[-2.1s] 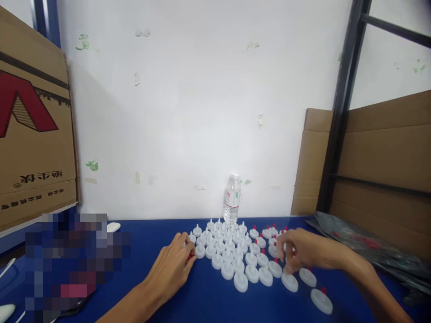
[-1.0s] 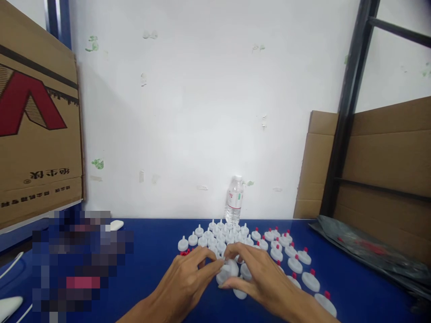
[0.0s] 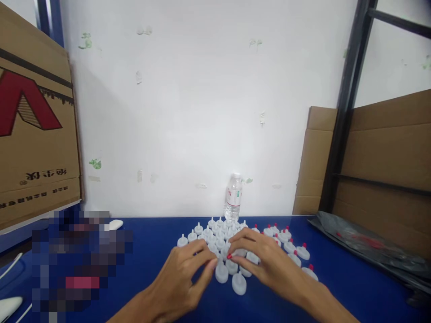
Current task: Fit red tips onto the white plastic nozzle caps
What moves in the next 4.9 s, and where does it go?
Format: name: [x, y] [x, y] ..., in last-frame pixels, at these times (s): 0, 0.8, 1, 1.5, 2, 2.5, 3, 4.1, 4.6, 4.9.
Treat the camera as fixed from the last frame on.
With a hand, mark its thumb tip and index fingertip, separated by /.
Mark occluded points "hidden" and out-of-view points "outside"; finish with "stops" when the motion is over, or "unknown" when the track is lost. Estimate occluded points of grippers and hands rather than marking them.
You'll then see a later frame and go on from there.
white plastic nozzle cap: [240, 255] [269, 282] stops
white plastic nozzle cap: [252, 257] [252, 257] [252, 257] [252, 257] [252, 254] [236, 245] [227, 261] [255, 229] [256, 245] hidden
small red tip: [229, 257] [271, 271] stops
small red tip: hidden hidden hidden hidden hidden [208, 252] hidden [246, 228] hidden hidden
left hand: [213, 262]/[218, 268] [190, 256]/[195, 259] [189, 251]/[192, 258] [188, 254]/[188, 264] [189, 254]/[190, 261] [206, 254]/[213, 253] [216, 263]/[223, 262] [190, 259]/[190, 263] [189, 270]/[189, 274] [197, 263]/[198, 265]
right hand: [234, 261]/[230, 255] [263, 259]/[264, 259] [256, 233]/[256, 236] [255, 225]/[255, 226] [252, 248]/[255, 250] [236, 252]/[232, 242] [224, 275]/[225, 251] [250, 231]/[248, 229] [248, 240]/[249, 242] [250, 251]/[252, 252]

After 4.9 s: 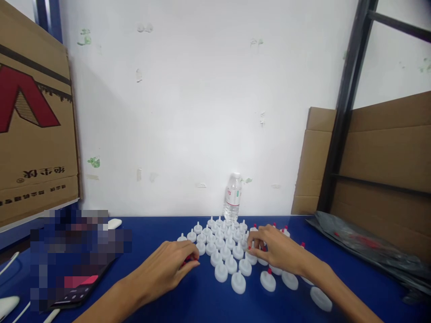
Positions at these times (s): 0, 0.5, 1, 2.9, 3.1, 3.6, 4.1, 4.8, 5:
white plastic nozzle cap: [245, 266] [249, 264] [228, 264] [222, 275] [227, 258] [265, 216] [255, 231] hidden hidden
small red tip: hidden [203, 255] hidden hidden [218, 262] [264, 212] [255, 224] hidden hidden
left hand: [196, 262]/[197, 265] [202, 254]/[207, 257] [213, 270]/[219, 269] unknown
right hand: [249, 250]/[251, 252] [249, 260]/[250, 261] [225, 267]/[218, 265] [223, 286]/[213, 262] [231, 261]/[219, 246] [264, 214]/[263, 216] [256, 218]/[257, 220] [245, 229]/[246, 235] [246, 232]/[245, 237]

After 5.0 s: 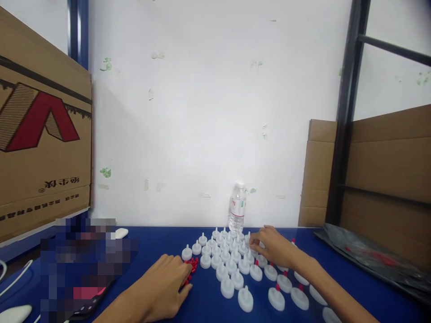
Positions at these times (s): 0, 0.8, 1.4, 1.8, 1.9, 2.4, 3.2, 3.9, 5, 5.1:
white plastic nozzle cap: [253, 249] [232, 244] [225, 272] [223, 272] [221, 269] [217, 268] [221, 259] [256, 229] [256, 241] hidden
small red tip: hidden hidden [218, 281] hidden hidden hidden hidden [249, 225] hidden hidden
left hand: [187, 282]/[182, 289] [200, 266]/[204, 269] [215, 281]/[216, 285] [212, 274]/[214, 278] [209, 271]/[211, 275] [205, 264]/[208, 281] [205, 262]/[211, 265] [193, 270]/[196, 271] [193, 270]/[194, 274] [194, 267]/[197, 272]
right hand: [252, 245]/[251, 250] [232, 249]/[224, 242] [221, 282]/[212, 264] [222, 283]/[207, 261] [222, 281]/[206, 259] [224, 277]/[202, 263] [229, 265]/[213, 255] [253, 230]/[247, 223] [250, 237]/[251, 240] [249, 231]/[248, 236]

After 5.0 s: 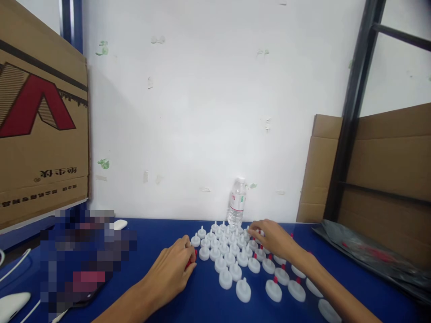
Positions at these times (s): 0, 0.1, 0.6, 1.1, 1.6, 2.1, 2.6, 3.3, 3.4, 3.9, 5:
white plastic nozzle cap: hidden hidden hidden [248, 230] [221, 262] [218, 259] [258, 221] [249, 233] stops
white plastic nozzle cap: hidden hidden hidden hidden hidden hidden hidden hidden hidden [243, 233] [221, 262]
small red tip: hidden hidden hidden [205, 246] [207, 251] [209, 258] [251, 213] [250, 226] stops
small red tip: hidden hidden [194, 288] [194, 288] [194, 288] [194, 288] [200, 277] [206, 265] hidden hidden [212, 263]
left hand: [191, 261]/[193, 265] [193, 258]/[196, 263] [200, 250]/[204, 253] [200, 248]/[208, 249] [209, 257]/[216, 261] [209, 256]/[209, 272] [204, 289]/[196, 297] [205, 266]/[210, 272] [206, 264]/[212, 269] [205, 253]/[213, 253] [211, 259]/[212, 276]
right hand: [250, 230]/[250, 234] [249, 225]/[247, 230] [248, 228]/[243, 224] [242, 234]/[243, 228] [222, 268]/[212, 260] [230, 267]/[212, 273] [253, 221]/[246, 217] [252, 222]/[245, 227] [250, 226]/[245, 234] [239, 237]/[235, 230] [220, 276]/[216, 260]

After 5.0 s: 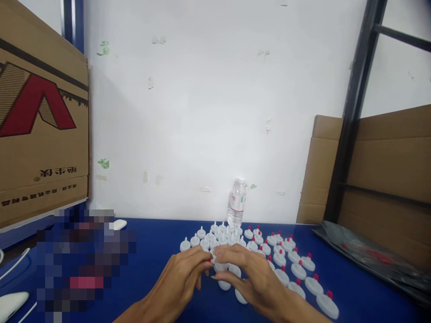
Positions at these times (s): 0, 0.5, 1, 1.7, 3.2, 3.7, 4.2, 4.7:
white plastic nozzle cap: [220, 263] [219, 271] [238, 231] hidden hidden hidden hidden hidden
white plastic nozzle cap: [241, 296] [241, 296] [241, 296] [241, 296] [241, 296] [241, 296] [242, 281] [224, 266]
small red tip: [211, 264] [222, 242] [229, 226] hidden hidden hidden hidden hidden
small red tip: hidden hidden hidden hidden hidden hidden [202, 257] [213, 263]
left hand: [210, 260]/[211, 277] [213, 264]/[206, 291] [189, 237]/[195, 245] [190, 253]/[192, 258] [193, 269]/[195, 272] [197, 262]/[200, 264] [202, 260]/[205, 262] [211, 265]/[216, 265]
right hand: [220, 277]/[215, 261] [221, 285]/[210, 274] [242, 234]/[229, 230] [242, 235]/[238, 234] [247, 221]/[240, 214] [242, 238]/[240, 240] [243, 280]/[244, 275] [222, 270]/[217, 263]

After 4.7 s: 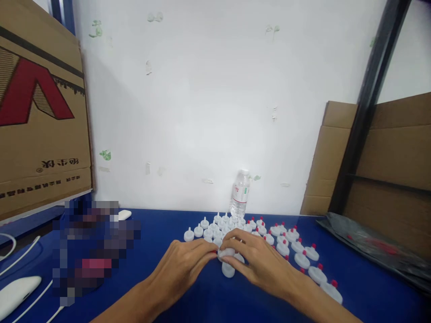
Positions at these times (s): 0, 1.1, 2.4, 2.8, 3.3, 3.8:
white plastic nozzle cap: [227, 255] [227, 253] [253, 231] [256, 277] stops
white plastic nozzle cap: [238, 261] [238, 261] [238, 261] [238, 261] [237, 250] [228, 251]
small red tip: [216, 252] hidden [245, 228] [259, 267] [259, 265] hidden
left hand: [214, 254]/[219, 253] [213, 255]/[225, 253] [193, 246]/[197, 251] [188, 256]/[191, 260] [200, 247]/[206, 250] [208, 247]/[223, 243]
right hand: [225, 258]/[220, 252] [225, 264]/[216, 243] [245, 232]/[246, 232] [259, 286]/[255, 274] [240, 245]/[239, 246] [224, 258]/[221, 246]

